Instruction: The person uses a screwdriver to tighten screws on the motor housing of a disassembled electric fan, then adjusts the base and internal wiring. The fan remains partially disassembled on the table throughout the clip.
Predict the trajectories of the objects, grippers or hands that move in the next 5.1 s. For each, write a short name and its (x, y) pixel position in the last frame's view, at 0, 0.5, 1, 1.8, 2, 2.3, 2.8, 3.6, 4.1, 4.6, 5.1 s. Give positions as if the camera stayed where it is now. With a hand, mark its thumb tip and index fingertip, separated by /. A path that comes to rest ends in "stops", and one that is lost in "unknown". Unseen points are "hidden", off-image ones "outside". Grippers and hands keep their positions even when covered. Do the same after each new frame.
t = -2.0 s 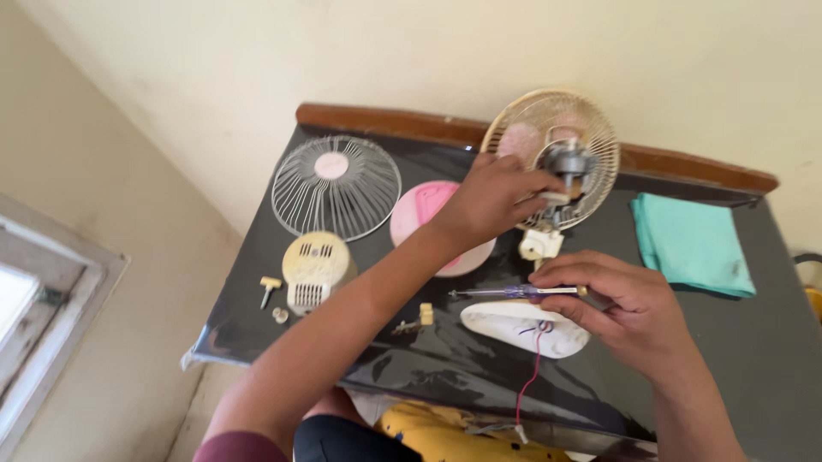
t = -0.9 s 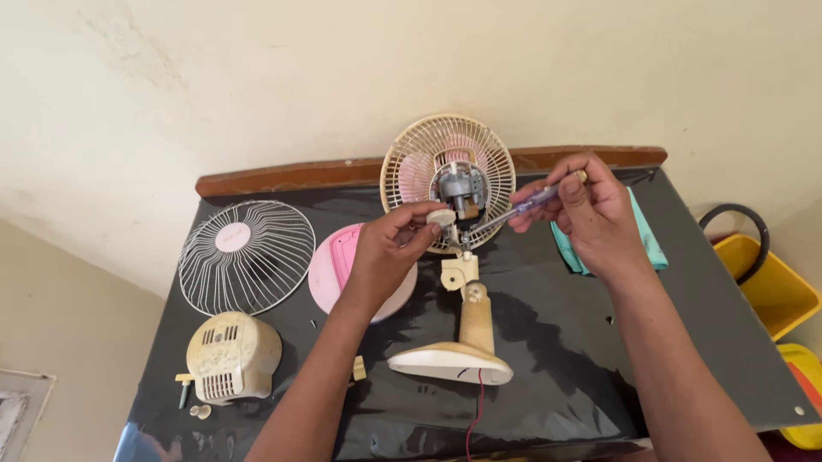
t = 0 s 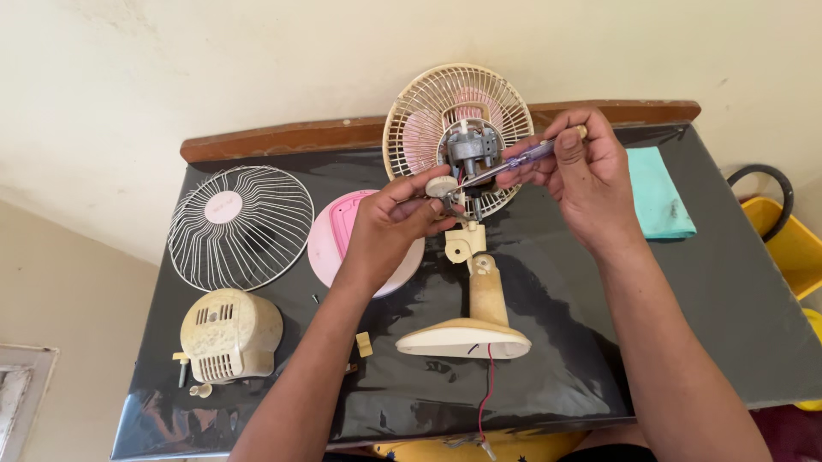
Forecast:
purple tester screwdriver: (516, 162) (519, 162) (518, 163) (538, 227) (539, 235) (536, 254) (522, 264) (521, 300) stops
right hand: (569, 129)/(552, 136) (566, 132)/(549, 136) (564, 133)/(547, 138) (558, 203)/(553, 202) (555, 204)/(547, 211) (537, 228)/(530, 219) (508, 232)/(512, 220) (522, 217)/(514, 206) (491, 257)/(484, 243) (498, 208)/(499, 197) (458, 222)/(457, 206)

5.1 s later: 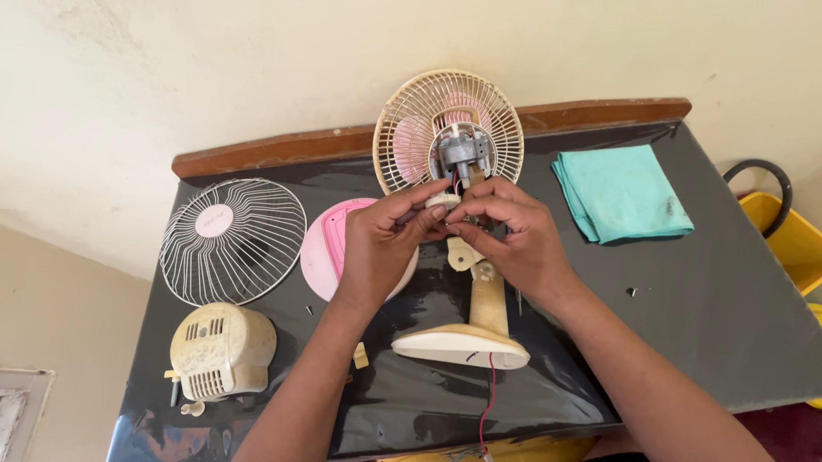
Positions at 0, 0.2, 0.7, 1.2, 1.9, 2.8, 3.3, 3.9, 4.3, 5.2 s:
purple tester screwdriver: (519, 303) (519, 303) (519, 303) (519, 303) (518, 265) (551, 227) (515, 218) (495, 237) (502, 262) (501, 257)
left hand: (440, 214)/(445, 184) (440, 212)/(446, 190) (444, 223)/(451, 188) (447, 228)/(452, 188) (445, 227)/(454, 186) (451, 226)/(453, 183) (447, 225)/(452, 183) stops
right hand: (455, 230)/(453, 214) (453, 228)/(455, 214) (456, 225)/(463, 213) (460, 225)/(461, 215) (520, 220)/(504, 208) (600, 224)/(572, 212) (545, 232)/(550, 217) (502, 258)/(495, 242) (506, 275)/(494, 260) (510, 276)/(490, 255)

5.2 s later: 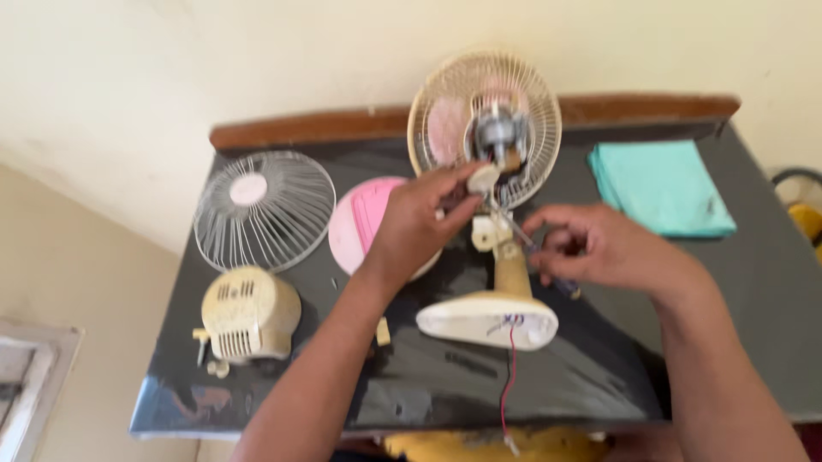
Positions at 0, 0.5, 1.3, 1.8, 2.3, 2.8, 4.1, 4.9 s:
purple tester screwdriver: (530, 246) (528, 250) (527, 252) (529, 254) (524, 252) (522, 251) (517, 225) (512, 227)
right hand: (538, 267)/(519, 245) (532, 265)/(518, 248) (527, 267)/(515, 249) (528, 264)/(509, 239) (530, 259)/(507, 240) (521, 257)/(501, 237) (526, 238)/(522, 233) (521, 230)/(509, 234)

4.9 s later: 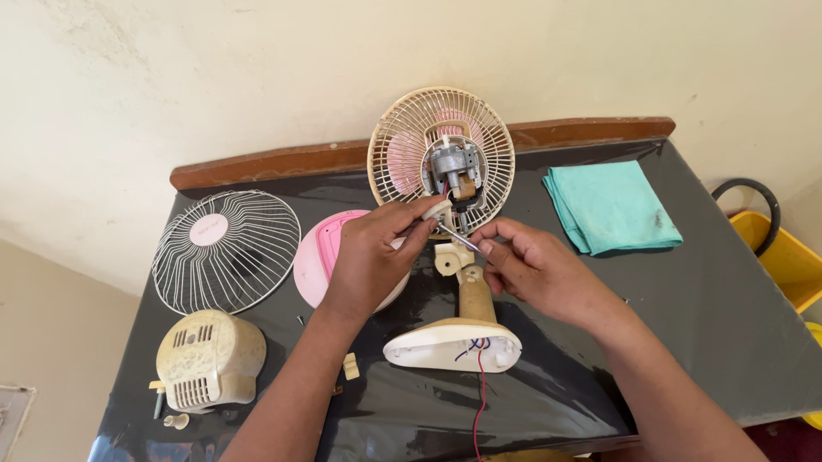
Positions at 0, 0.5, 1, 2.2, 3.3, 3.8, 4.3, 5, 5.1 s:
right hand: (481, 249)/(471, 254) (480, 258)/(471, 249) (478, 258)/(461, 254) (469, 265)/(477, 247) (474, 252)/(469, 249) (461, 266)/(469, 244) (474, 258)/(473, 253) (477, 255)/(472, 246) (482, 256)/(477, 249)

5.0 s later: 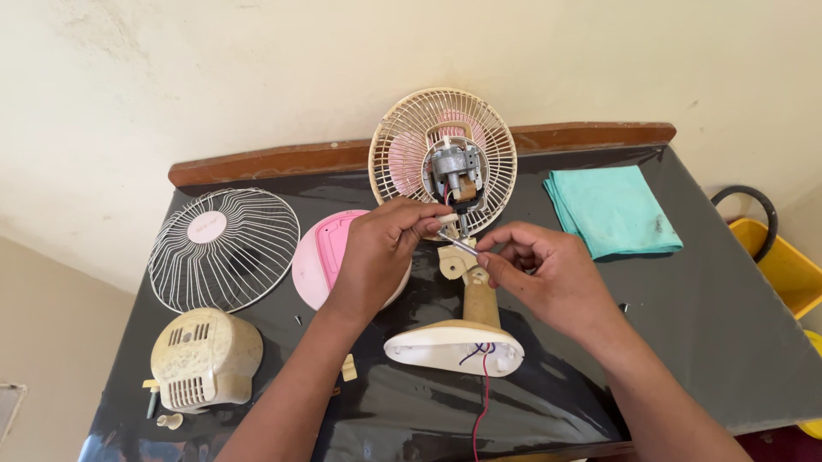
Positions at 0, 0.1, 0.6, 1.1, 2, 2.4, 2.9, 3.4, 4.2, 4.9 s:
purple tester screwdriver: (470, 250) (470, 250) (476, 246) (490, 249) (491, 243) (493, 241) (490, 238) (497, 246) (480, 234) (485, 241)
right hand: (480, 257)/(475, 248) (485, 258)/(479, 251) (487, 263)/(487, 247) (482, 261)/(488, 242) (491, 253)/(493, 234) (491, 251)/(493, 232) (495, 248)/(494, 233) (482, 254)/(491, 242) (490, 244)/(481, 254) (482, 254)/(483, 252)

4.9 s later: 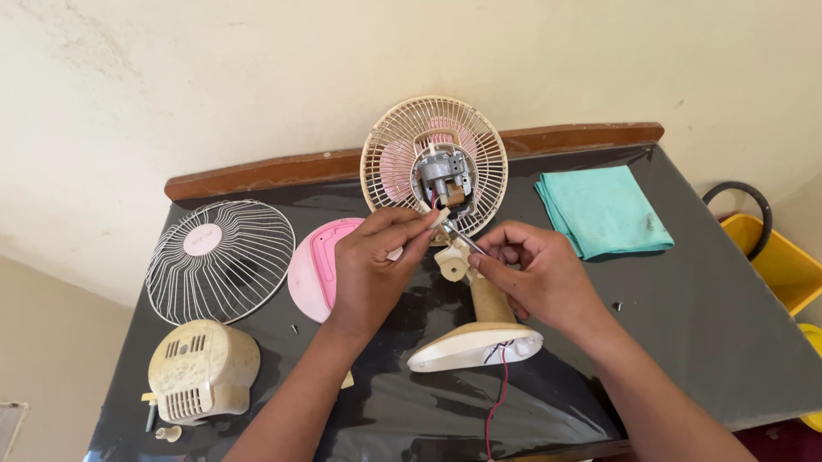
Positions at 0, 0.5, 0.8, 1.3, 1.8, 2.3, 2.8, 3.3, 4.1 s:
purple tester screwdriver: (475, 248) (470, 246) (465, 244) (500, 239) (500, 235) (504, 224) (499, 217) (486, 212) (489, 209)
white plastic gear: (439, 218) (439, 219) (440, 218) (441, 220) (458, 232) (471, 220) (473, 215) (463, 210) (461, 208)
left hand: (430, 234)/(433, 208) (429, 235)/(431, 211) (431, 234)/(432, 211) (428, 231)/(429, 212) (445, 246)/(446, 230) (456, 236)/(456, 217) (461, 236)/(460, 212) (452, 224)/(451, 203) (451, 223)/(445, 206)
right hand: (473, 261)/(474, 259) (476, 258)/(473, 265) (477, 253)/(468, 268) (480, 248)/(478, 232) (474, 238)/(477, 223) (476, 226)/(482, 214) (474, 220)/(477, 210) (467, 217)/(468, 207) (468, 212)/(471, 203)

